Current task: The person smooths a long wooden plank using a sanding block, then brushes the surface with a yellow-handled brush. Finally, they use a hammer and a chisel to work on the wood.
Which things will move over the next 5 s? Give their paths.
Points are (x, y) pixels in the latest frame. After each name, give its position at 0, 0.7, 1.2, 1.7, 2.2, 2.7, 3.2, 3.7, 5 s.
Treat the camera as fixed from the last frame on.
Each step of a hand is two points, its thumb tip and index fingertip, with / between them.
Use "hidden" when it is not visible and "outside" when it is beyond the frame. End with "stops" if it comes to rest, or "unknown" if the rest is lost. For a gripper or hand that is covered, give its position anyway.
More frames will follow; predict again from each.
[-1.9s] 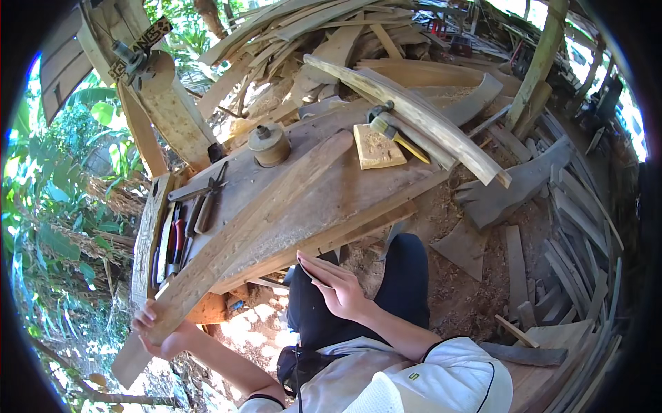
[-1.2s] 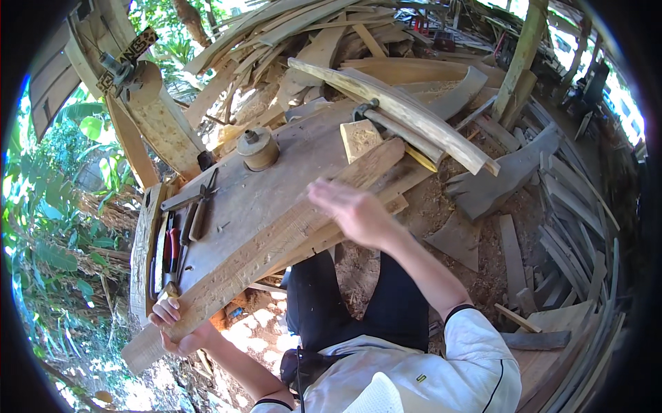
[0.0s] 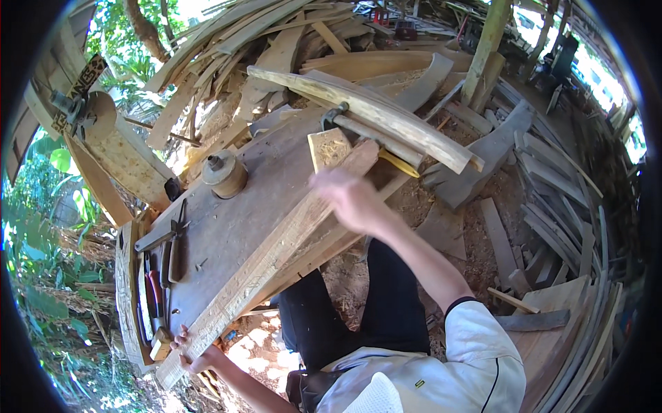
long wooden plank: (271, 253) (269, 253) (272, 248) (273, 242) (272, 243) (270, 250) (252, 279) (240, 298) (374, 130)
round sanding disc: (324, 186) (305, 211) (239, 293) (259, 268) (243, 290) (213, 323) (193, 344) (200, 337) (338, 167)
left hand: (179, 355)/(174, 344) (176, 353)/(172, 343) (171, 354)/(171, 343) (172, 356)/(171, 342) (172, 355)/(171, 340) (164, 373)/(161, 349) (162, 412)/(141, 368) outside/(140, 373) (315, 294)/(286, 264)
right hand: (324, 191)/(315, 184) (306, 225)/(298, 215) (238, 311)/(223, 302) (263, 292)/(250, 280) (238, 313)/(234, 304) (218, 354)/(197, 332) (217, 367)/(184, 352) (232, 364)/(196, 352) (377, 160)/(365, 153)

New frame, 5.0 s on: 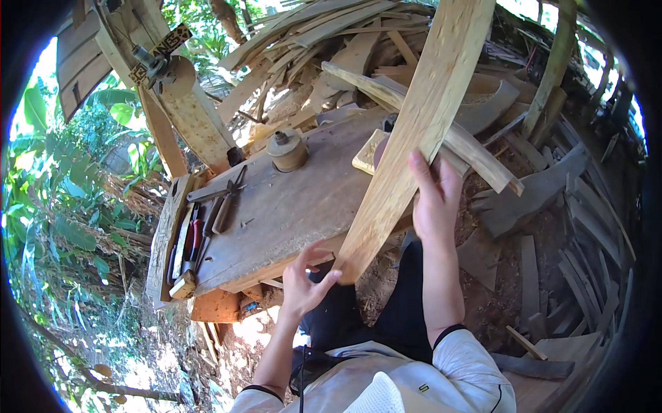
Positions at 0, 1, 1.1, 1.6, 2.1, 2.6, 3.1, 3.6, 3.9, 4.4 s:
long wooden plank: (419, 129) (359, 191) (359, 189) (352, 198) (358, 196) (361, 197) (346, 197) (345, 198) (345, 195) (348, 191)
round sanding disc: (385, 155) (308, 257) (308, 254) (338, 212) (297, 262) (370, 170) (359, 165) (355, 167) (363, 155) (295, 280)
left hand: (342, 272)/(323, 241) (256, 292)/(268, 298) (252, 287)/(266, 292) (257, 289)/(270, 288) (264, 285)/(274, 283) (274, 290)/(276, 287) (257, 302)/(259, 298) (257, 297)/(260, 296) (257, 298)/(258, 295) (261, 300)/(270, 296)
right hand: (417, 153)/(409, 148) (316, 270)/(296, 261) (314, 267)/(296, 262) (330, 241)/(315, 227) (303, 276)/(288, 269) (365, 194)/(352, 182) (361, 175)/(349, 164) (356, 176)/(344, 167) (363, 163)/(354, 154) (300, 295)/(282, 286)

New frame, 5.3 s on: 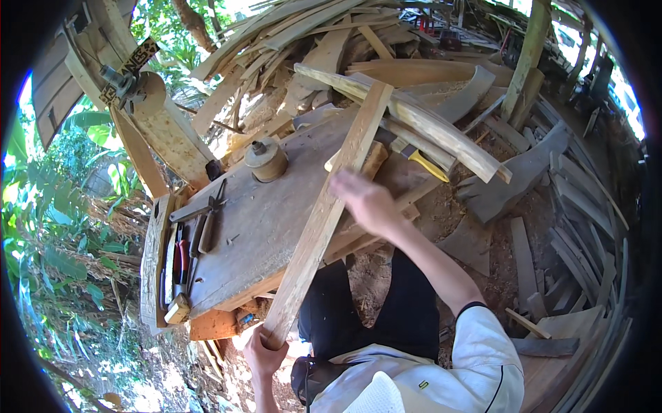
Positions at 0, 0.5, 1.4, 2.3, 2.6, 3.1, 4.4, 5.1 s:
long wooden plank: (329, 206) (324, 214) (324, 216) (324, 218) (330, 217) (323, 218) (316, 215) (307, 221)
round sanding disc: (344, 183) (318, 209) (353, 128) (374, 107) (378, 120) (315, 224) (323, 168) (319, 130)
left hand: (285, 341)/(264, 328) (278, 349)/(258, 334) (278, 349)/(256, 331) (281, 352)/(259, 333) (281, 347)/(258, 326) (278, 352)/(257, 325) (276, 354)/(282, 338) (273, 360)/(283, 342)
right hand: (342, 196)/(331, 184) (322, 218)/(304, 212) (356, 125)/(351, 119) (363, 119)/(359, 116) (367, 136)/(359, 126) (323, 235)/(308, 229) (317, 193)/(303, 187) (323, 125)/(314, 118)

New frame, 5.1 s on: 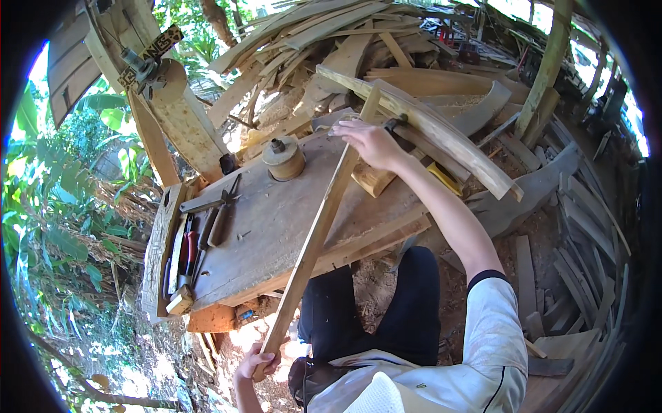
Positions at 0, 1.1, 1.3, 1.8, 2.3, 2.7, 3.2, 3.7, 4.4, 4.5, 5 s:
long wooden plank: (324, 220) (335, 225) (330, 225) (325, 225) (344, 174) (356, 136) (240, 315) (262, 292) (291, 291) (298, 293) (307, 293)
round sanding disc: (348, 130) (312, 248) (321, 210) (297, 281) (347, 250) (388, 261) (364, 311) (396, 247) (356, 206) (333, 240) (397, 184)
left hand: (273, 356)/(285, 339) (272, 360)/(284, 342) (270, 359)/(287, 344) (273, 360)/(291, 345) (310, 351)/(305, 320) (382, 321)/(355, 281) (166, 310)/(191, 293) (150, 343)/(165, 331) (195, 385)/(229, 353) (202, 389)/(236, 356) (206, 404)/(243, 365)
right hand: (352, 125)/(343, 116) (319, 262)/(298, 256) (324, 245)/(303, 238) (311, 279)/(290, 279) (347, 269)/(338, 243) (364, 279)/(373, 245) (381, 321)/(356, 305) (389, 270)/(383, 240) (346, 232)/(334, 212) (338, 259)/(321, 243) (390, 203)/(379, 188)

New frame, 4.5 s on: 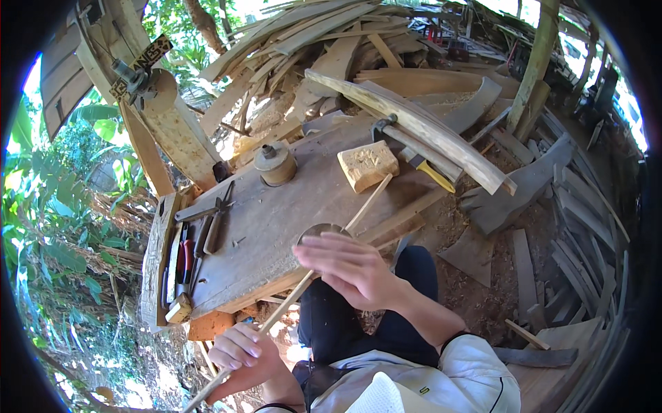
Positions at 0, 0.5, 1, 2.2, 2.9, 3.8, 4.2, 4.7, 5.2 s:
long wooden plank: (293, 297) (301, 296) (294, 309) (275, 315) (277, 314) (261, 314) (241, 327) (286, 309) (375, 174)
round sanding disc: (323, 243) (383, 185) (362, 221) (341, 234) (355, 225) (344, 249) (387, 262) (452, 292) (506, 272)
left hand: (204, 396)/(236, 362) (208, 411)/(242, 369) outside/(244, 387) outside/(193, 370) outside/(183, 364) (191, 412)/(170, 349) (130, 372)/(136, 329) (140, 294)/(164, 261) (329, 229)/(266, 193)
right hand: (329, 261)/(312, 246) (378, 203)/(366, 190) (367, 224)/(354, 215) (345, 241)/(333, 232) (350, 228)/(341, 218) (340, 275)/(329, 255) (394, 271)/(383, 257) (452, 302)/(455, 296) (508, 280)/(512, 274)

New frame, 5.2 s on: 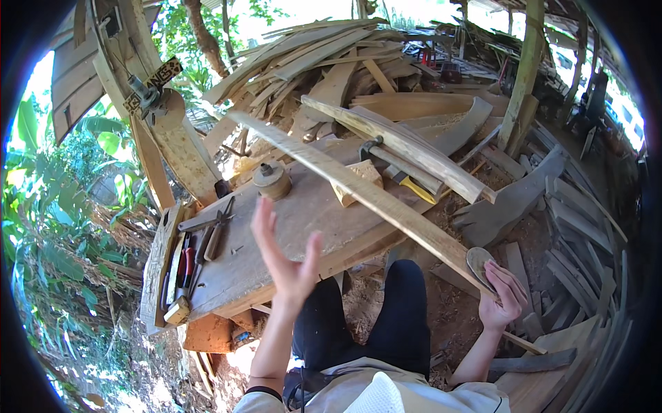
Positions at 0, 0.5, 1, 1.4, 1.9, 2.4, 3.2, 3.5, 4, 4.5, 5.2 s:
long wooden plank: (357, 187) (380, 199) (358, 203) (357, 209) (351, 210) (344, 219) (342, 220) (341, 224) (334, 240) (334, 250) (329, 248)
round sanding disc: (483, 269) (459, 280) (408, 306) (394, 313) (372, 290) (329, 288) (331, 236) (329, 236) (331, 229) (353, 189) (383, 157)
left hand: (314, 231)/(262, 199) (400, 273)/(407, 260) (387, 276)/(398, 276) (366, 278)/(384, 275) (344, 296)/(378, 300) (294, 299)/(329, 317) (284, 321)/(299, 332) (275, 325)/(289, 338) (253, 344)/(266, 353) (246, 348)/(258, 358) (243, 350)/(249, 363)
right hand: (486, 278)/(489, 271) (457, 291)/(457, 285) (391, 330)/(394, 318) (383, 333)/(386, 312) (375, 307)/(364, 291) (337, 297)/(321, 288) (328, 251)/(318, 242) (336, 241)/(323, 236) (333, 241)/(319, 235) (352, 199)/(343, 196) (380, 165)/(371, 155)

